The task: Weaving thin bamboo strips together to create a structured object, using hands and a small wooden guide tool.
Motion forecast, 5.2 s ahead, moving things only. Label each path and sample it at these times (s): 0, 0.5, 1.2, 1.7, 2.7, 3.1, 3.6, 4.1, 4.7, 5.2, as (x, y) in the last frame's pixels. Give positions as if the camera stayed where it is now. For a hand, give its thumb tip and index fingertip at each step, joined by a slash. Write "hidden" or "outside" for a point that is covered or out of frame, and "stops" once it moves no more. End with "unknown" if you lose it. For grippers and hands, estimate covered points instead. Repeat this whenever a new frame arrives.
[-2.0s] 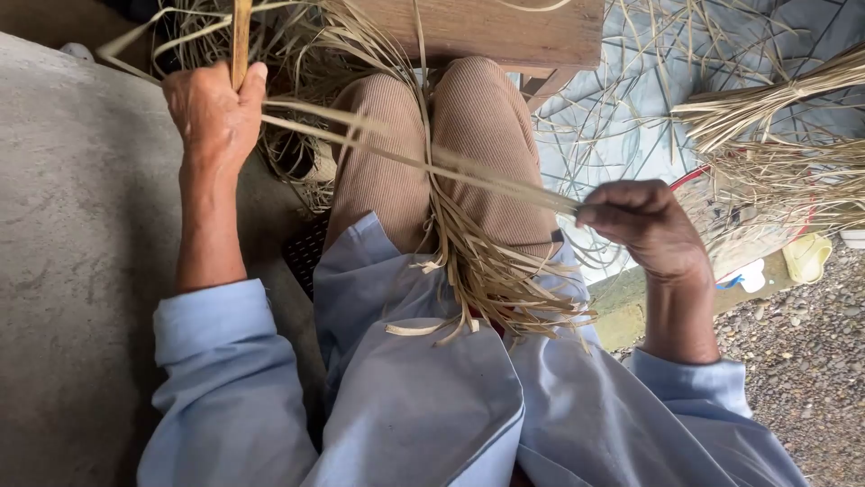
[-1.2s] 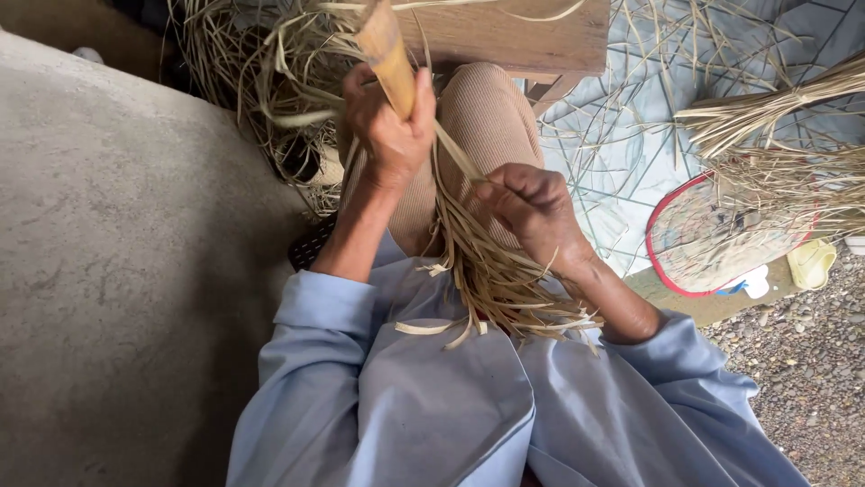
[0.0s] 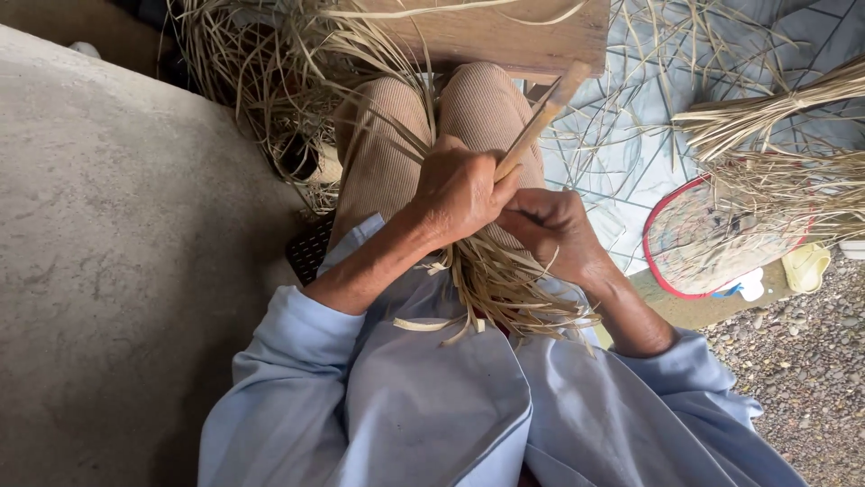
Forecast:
flat wooden guide tool: (514, 156) (344, 61) (486, 136) (374, 78) (319, 55) (488, 147) (433, 94) (417, 77) (562, 156) (421, 81)
small bunch of thin bamboo strips: (412, 141) (389, 131) (397, 127) (423, 131) (374, 103) (374, 120) (369, 118) (347, 100) (385, 110) (372, 102)
left hand: (520, 171)/(493, 190) (359, 81)/(344, 95) (496, 140)/(497, 128) (398, 74)/(388, 100) (341, 51)/(324, 58) (503, 147)/(462, 185) (437, 107)/(427, 136) (437, 85)/(404, 125) (573, 169)/(531, 183) (431, 80)/(424, 110)
right hand: (499, 218)/(496, 232) (571, 250)/(566, 258) (505, 231)/(511, 250) (636, 222)/(629, 212) (520, 190)/(518, 199) (496, 190)/(506, 208) (540, 226)/(545, 240) (539, 199)/(546, 215) (539, 191)/(548, 211) (559, 217)/(561, 233)

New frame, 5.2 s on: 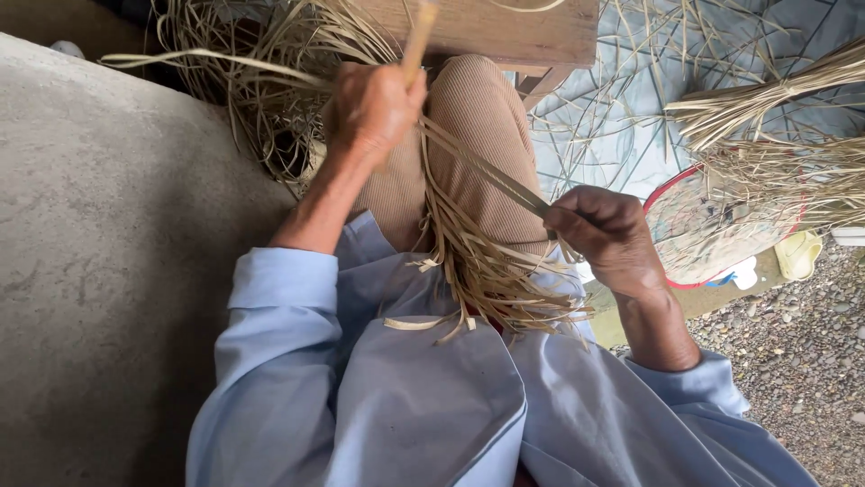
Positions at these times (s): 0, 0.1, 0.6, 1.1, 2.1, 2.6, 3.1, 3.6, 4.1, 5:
flat wooden guide tool: (408, 74) (370, 60) (347, 77) (398, 88) (517, 155) (416, 61) (349, 74) (493, 141) (395, 73) (461, 161)
small bunch of thin bamboo strips: (358, 97) (374, 102) (378, 102) (348, 117) (385, 78) (390, 106) (408, 125) (398, 137) (407, 131) (390, 118)
left hand: (419, 73)/(413, 104) (380, 58)/(377, 91) (370, 68)/(354, 89) (413, 71)/(416, 99) (536, 168)/(507, 190) (432, 54)/(420, 97) (363, 71)/(366, 99) (500, 156)/(481, 164) (405, 70)/(399, 64) (490, 135)/(486, 144)
right hand: (550, 211)/(552, 227) (564, 219)/(564, 229) (542, 187)/(540, 191) (493, 179)/(490, 192) (503, 195)/(510, 211) (539, 256)/(540, 258) (646, 176)/(657, 142) (475, 188)/(484, 200) (510, 214)/(514, 235) (494, 165)/(490, 178)

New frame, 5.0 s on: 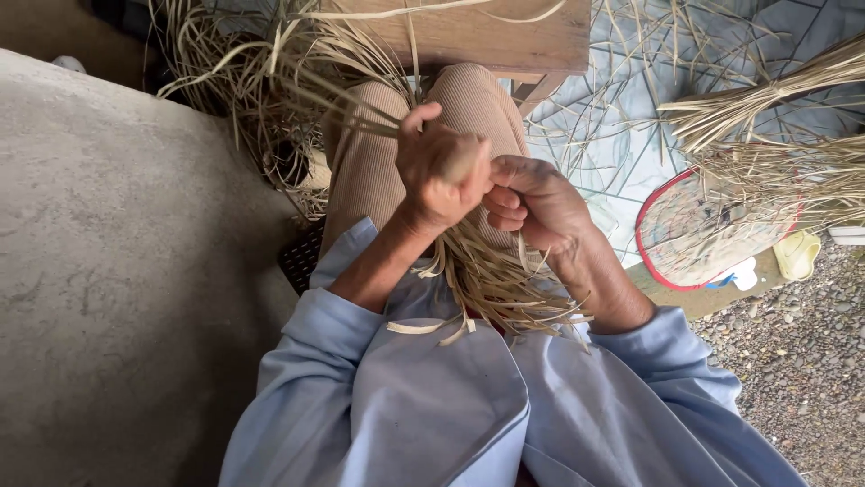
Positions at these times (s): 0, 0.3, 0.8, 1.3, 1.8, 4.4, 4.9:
flat wooden guide tool: (456, 165) (290, 51) (493, 151) (352, 59) (517, 166) (425, 146) (265, 51)
small bunch of thin bamboo strips: (385, 124) (357, 109) (396, 142) (383, 125) (404, 150) (378, 140) (346, 110)
left hand: (484, 139)/(480, 148) (307, 33)/(314, 63) (506, 156)/(507, 122) (365, 51)/(361, 93) (533, 170)/(506, 192) (458, 124)/(440, 126) (289, 31)/(292, 57)
right hand: (489, 168)/(485, 182) (496, 232)/(494, 252) (483, 201)/(493, 219) (547, 248)/(544, 249) (505, 208)/(510, 223) (484, 186)/(480, 213) (506, 241)/(507, 259)

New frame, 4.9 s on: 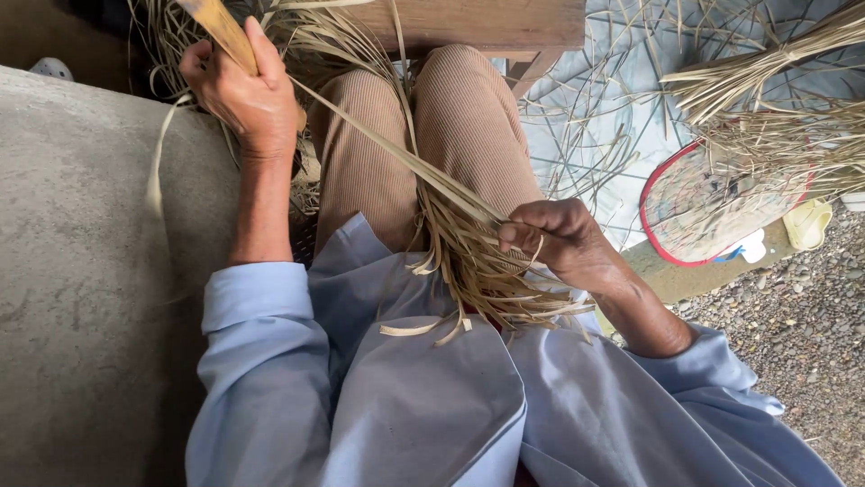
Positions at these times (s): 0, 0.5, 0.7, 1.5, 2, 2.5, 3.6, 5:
flat wooden guide tool: (235, 43) (491, 148) (446, 107) (503, 155) (354, 78) (481, 138) (456, 208) (447, 102)
small bunch of thin bamboo strips: (324, 103) (391, 129) (378, 138) (387, 143) (398, 144) (381, 145) (392, 120) (369, 126)
left hand: (258, 21)/(265, 48) (503, 159)/(472, 181) (454, 121)/(450, 124) (508, 163)/(480, 176) (369, 73)/(361, 112) (489, 148)/(467, 158) (491, 174)/(483, 180) (413, 121)/(436, 92)
right hand: (499, 232)/(501, 250) (466, 205)/(483, 228) (484, 215)/(487, 239) (481, 209)/(491, 232) (576, 210)/(575, 201) (466, 192)/(477, 206) (494, 178)/(516, 193) (499, 230)/(500, 248)

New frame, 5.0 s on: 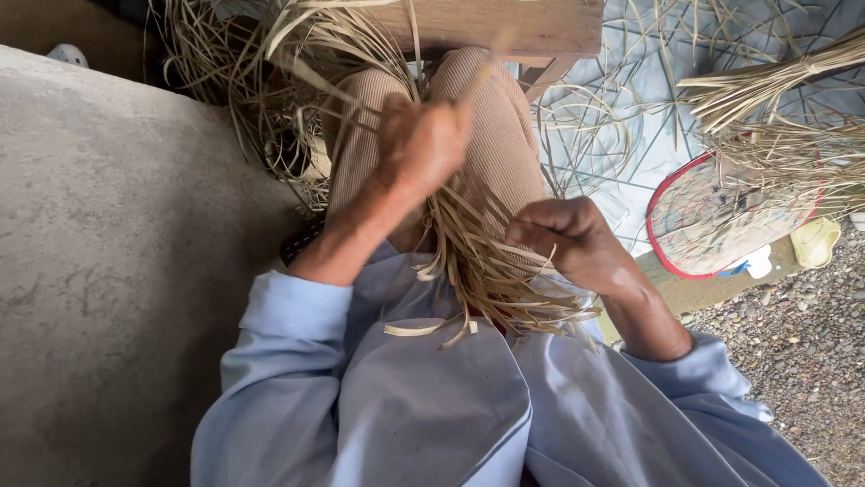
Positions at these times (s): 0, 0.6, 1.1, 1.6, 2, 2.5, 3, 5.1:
flat wooden guide tool: (464, 101) (371, 69) (387, 76) (488, 145) (439, 91) (490, 135) (373, 73) (397, 77)
small bunch of thin bamboo strips: (385, 122) (406, 97) (406, 113) (397, 143) (411, 138) (394, 147) (396, 141) (413, 146)
left hand: (429, 119)/(453, 91) (398, 76)/(381, 82) (395, 65)/(392, 88) (491, 135)/(475, 161) (455, 110)/(437, 135) (498, 144)/(478, 165) (385, 69)/(374, 106) (407, 80)/(396, 115)
right hand: (511, 231)/(511, 249) (574, 193)/(565, 210) (517, 212)/(515, 230) (503, 215)/(506, 234) (537, 226)/(534, 247) (469, 190)/(474, 194) (519, 229)/(516, 249) (535, 241)/(534, 252)

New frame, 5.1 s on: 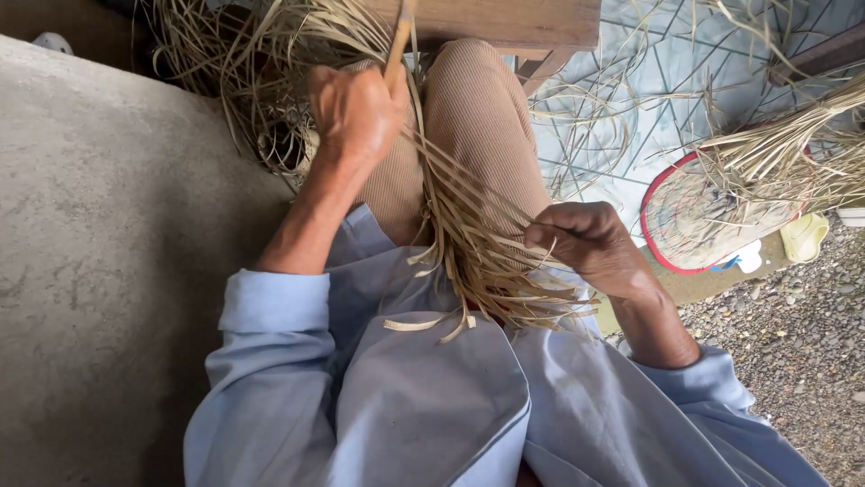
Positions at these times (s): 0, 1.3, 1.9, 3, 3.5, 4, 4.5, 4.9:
flat wooden guide tool: (393, 68) (351, 61) (404, 126) hidden (340, 142) (182, 154) (423, 121) (322, 91)
small bunch of thin bamboo strips: (409, 138) (379, 138) (361, 80) (286, 61) (288, 191) (311, 96) (444, 114) (314, 87)
left hand: (403, 71)/(392, 106) (351, 64)/(351, 94) (449, 131)/(444, 137) unknown
right hand: (531, 234)/(530, 245) (580, 231)/(582, 240) (479, 180)/(478, 191) (617, 93)/(620, 113) (432, 163)/(430, 160) (625, 54)/(611, 83) unknown

